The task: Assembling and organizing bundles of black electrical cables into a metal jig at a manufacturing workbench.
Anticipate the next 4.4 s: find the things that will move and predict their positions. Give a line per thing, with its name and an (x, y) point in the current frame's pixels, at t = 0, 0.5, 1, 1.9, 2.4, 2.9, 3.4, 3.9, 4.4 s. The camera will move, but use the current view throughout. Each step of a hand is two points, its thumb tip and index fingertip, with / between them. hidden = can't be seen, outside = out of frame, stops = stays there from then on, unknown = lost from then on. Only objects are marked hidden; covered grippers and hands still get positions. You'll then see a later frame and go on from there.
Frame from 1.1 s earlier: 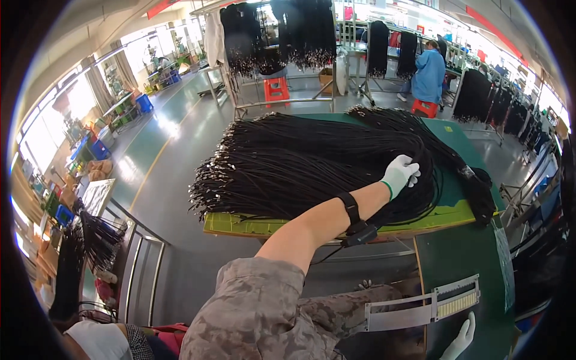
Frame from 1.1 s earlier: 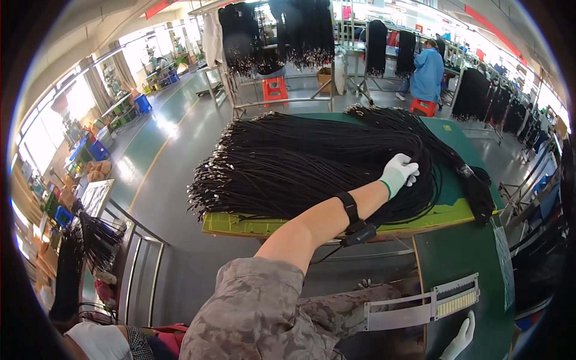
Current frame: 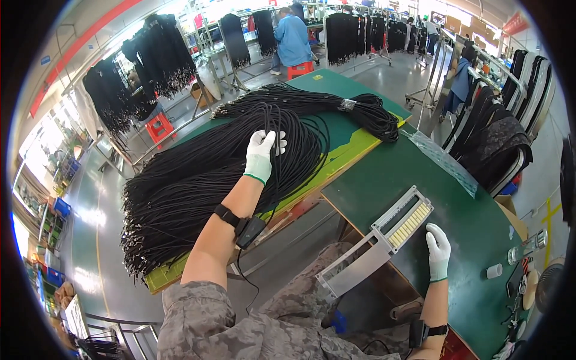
small looped bunch of black cables: (272, 129) (271, 125) (270, 127) (246, 142) (226, 114) (255, 155) (346, 194) (458, 271) (474, 288)
left hand: (270, 131)/(273, 132) (270, 124)/(273, 127) (287, 134)/(281, 136) (258, 152)/(258, 164) (211, 165)/(209, 156) (137, 156)/(140, 143) (174, 147)/(176, 139) (401, 237)/(405, 230) (406, 255)/(422, 242)
right hand: (429, 236)/(429, 228) (429, 235)/(428, 228) (426, 236)/(426, 228) (390, 198)/(376, 190) (226, 125)/(224, 137) (389, 89)/(360, 91) (464, 228)/(454, 222) (501, 313)/(508, 310) (431, 262)/(433, 252)

